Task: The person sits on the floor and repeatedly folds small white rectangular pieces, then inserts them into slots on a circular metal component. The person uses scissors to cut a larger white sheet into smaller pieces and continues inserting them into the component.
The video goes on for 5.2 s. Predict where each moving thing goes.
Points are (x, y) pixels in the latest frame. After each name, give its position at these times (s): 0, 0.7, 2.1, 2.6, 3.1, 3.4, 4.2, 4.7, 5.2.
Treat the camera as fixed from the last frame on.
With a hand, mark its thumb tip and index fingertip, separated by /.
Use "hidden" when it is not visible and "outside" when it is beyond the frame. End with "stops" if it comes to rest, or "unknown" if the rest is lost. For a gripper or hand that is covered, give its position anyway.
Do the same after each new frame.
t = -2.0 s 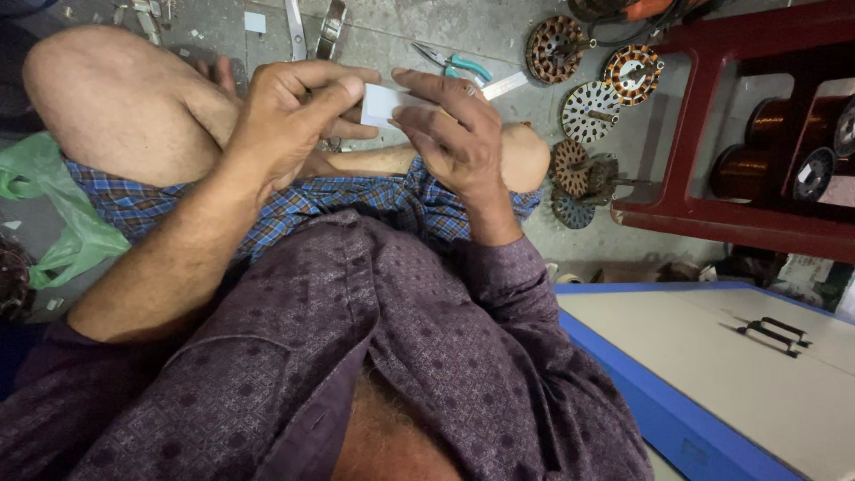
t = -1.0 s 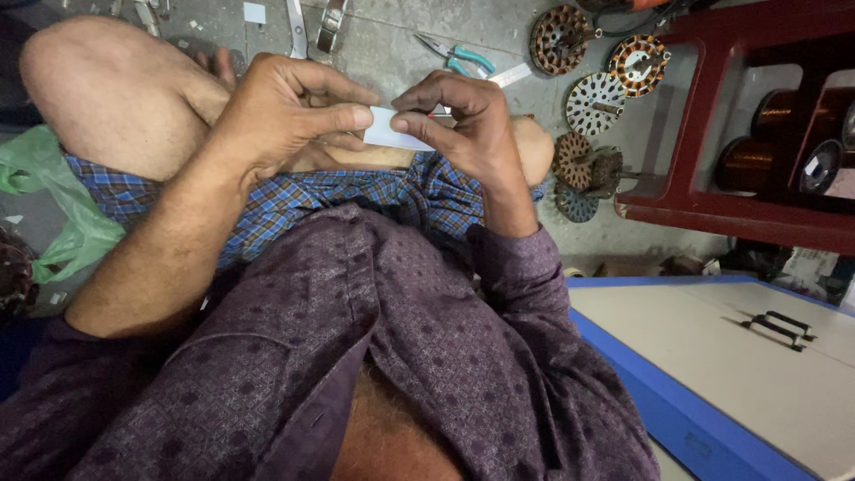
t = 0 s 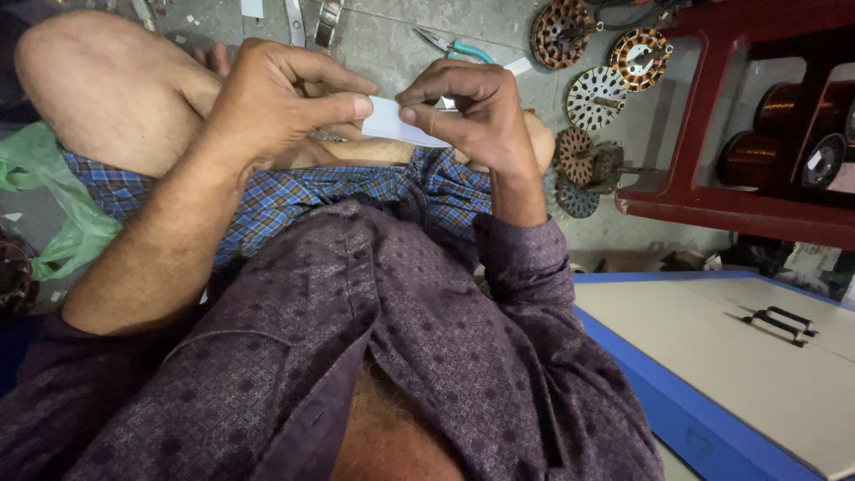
metal scissors with black handles: (294, 25) (294, 25) (304, 56) (313, 77) (445, 104) (449, 94) (442, 89) (439, 88) (434, 86)
white plastic strip: (407, 124) (407, 122) outside outside outside outside outside outside outside
small white rectangular piece: (381, 116) (379, 111) outside outside outside outside outside outside outside
left hand: (362, 107)/(367, 91) (369, 116)/(378, 87) (303, 1)/outside outside outside outside outside outside outside
right hand: (407, 118)/(407, 100) (402, 113)/(401, 95) (304, 91)/(303, 87) (308, 106)/(311, 60) (428, 195)/(435, 98) (422, 191)/(453, 96) (411, 189)/(446, 86) (403, 184)/(444, 87) (399, 177)/(441, 86)

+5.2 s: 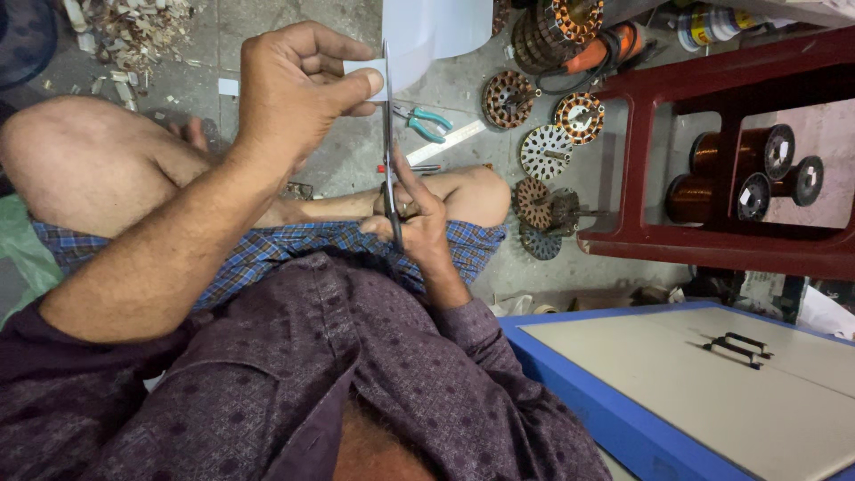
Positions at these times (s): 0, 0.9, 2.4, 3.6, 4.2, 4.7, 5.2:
metal scissors with black handles: (389, 150) (437, 101) (392, 140) (386, 139) (382, 135) (397, 123) (375, 127)
small white rectangular piece: (366, 77) (377, 102) (371, 72) (364, 72) (358, 72) (353, 75) (343, 104)
left hand: (374, 73)/(368, 54) (372, 108)/(358, 98) (372, 75)/(368, 48) (367, 73)/(362, 49) (363, 76)/(359, 50) (359, 78)/(355, 51) (351, 105)/(342, 91)
right hand: (362, 229)/(396, 148) (387, 117)/(431, 64) (370, 235)/(398, 133) (367, 235)/(393, 131) (361, 226)/(392, 133) (371, 184)/(406, 112) (353, 149)/(383, 111)

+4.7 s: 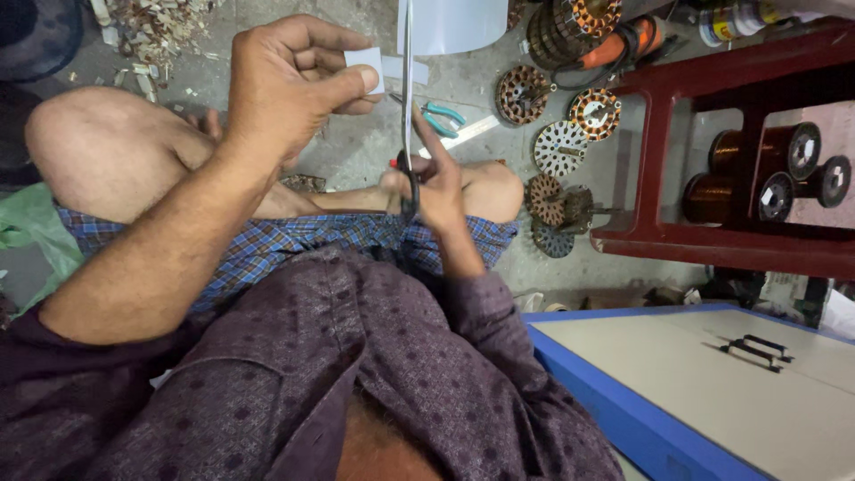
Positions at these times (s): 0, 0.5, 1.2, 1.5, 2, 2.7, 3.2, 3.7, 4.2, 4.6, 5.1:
metal scissors with black handles: (407, 118) (387, 121) (412, 106) (413, 143) (412, 154) (406, 154) (406, 154) (400, 154) (392, 123) (374, 107) (358, 108)
small white rectangular piece: (365, 68) (355, 98) (356, 101) (370, 76) (391, 87) (386, 88) (384, 87) (378, 90) (337, 99) (312, 119) (353, 141)
left hand: (371, 71)/(367, 44) (362, 100)/(353, 86) (355, 102)/(354, 78) (377, 83)/(371, 61) (395, 91)/(393, 70) (391, 91)/(388, 70) (389, 90)/(386, 71) (384, 91)/(381, 72) (334, 101)/(332, 74) (303, 116)/(302, 97) (339, 132)/(343, 119)
right hand: (381, 179)/(417, 107) (363, 144)/(394, 106) (383, 139)/(418, 89) (392, 222)/(410, 143) (385, 243)/(410, 154) (383, 234)/(411, 156) (379, 238)/(409, 157) (383, 233)/(407, 155) (375, 152)/(399, 110) (375, 154)/(387, 107) (373, 161)/(383, 120)

